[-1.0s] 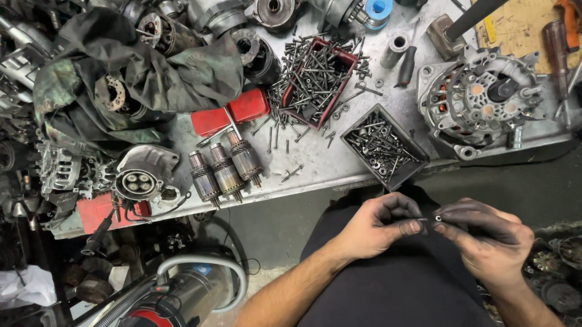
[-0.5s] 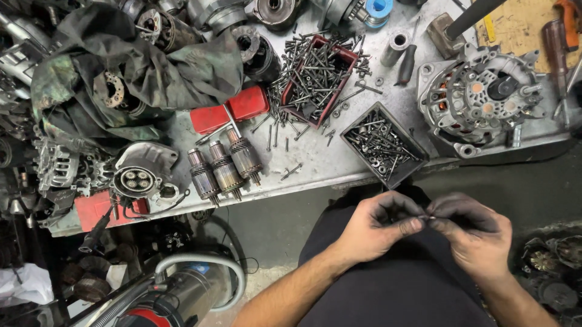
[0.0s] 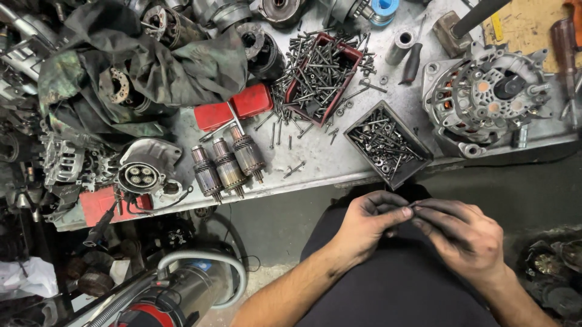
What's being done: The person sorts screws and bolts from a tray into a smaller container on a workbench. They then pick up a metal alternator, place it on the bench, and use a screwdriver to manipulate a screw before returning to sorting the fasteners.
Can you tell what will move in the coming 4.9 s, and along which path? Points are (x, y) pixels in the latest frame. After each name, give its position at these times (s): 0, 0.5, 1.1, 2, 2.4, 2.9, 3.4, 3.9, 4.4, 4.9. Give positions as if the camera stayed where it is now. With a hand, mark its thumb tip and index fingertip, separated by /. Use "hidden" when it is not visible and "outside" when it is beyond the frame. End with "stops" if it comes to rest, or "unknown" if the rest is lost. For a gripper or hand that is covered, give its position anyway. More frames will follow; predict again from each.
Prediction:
left hand: (404, 214)/(405, 206) (407, 211)/(407, 203) (340, 182)/(334, 178) (337, 177)/(329, 171) (370, 170)/(358, 138) (365, 172)/(362, 154) (368, 170)/(366, 155) (364, 169)/(362, 153) (382, 156)/(381, 132) (380, 167)/(373, 150)
right hand: (420, 224)/(420, 210) (422, 224)/(425, 207) (371, 201)/(374, 191) (410, 194)/(416, 182) (397, 186)/(412, 165) (380, 192)/(394, 168) (372, 185)/(383, 163) (378, 185)/(387, 160) (385, 185)/(395, 156) (384, 185)/(393, 145)

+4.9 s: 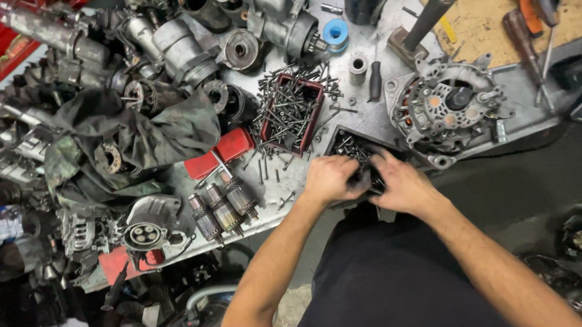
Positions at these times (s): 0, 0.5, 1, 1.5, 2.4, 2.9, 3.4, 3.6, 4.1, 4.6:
left hand: (362, 186)/(351, 172) (324, 131)/(323, 139) (324, 131)/(323, 141) (321, 131)/(322, 142) (321, 132)/(324, 143) (319, 133)/(321, 143) (320, 133)/(321, 144) (319, 133)/(319, 139) (319, 133)/(320, 141) (320, 131)/(322, 142)
right hand: (372, 201)/(372, 160) (350, 195)/(358, 162) (357, 194)/(369, 176) (366, 190)/(379, 182) (366, 184)/(359, 169) (370, 187)/(357, 173) (382, 173)/(362, 162) (379, 171)/(379, 166) (377, 170)/(381, 164) (370, 175)/(368, 167)

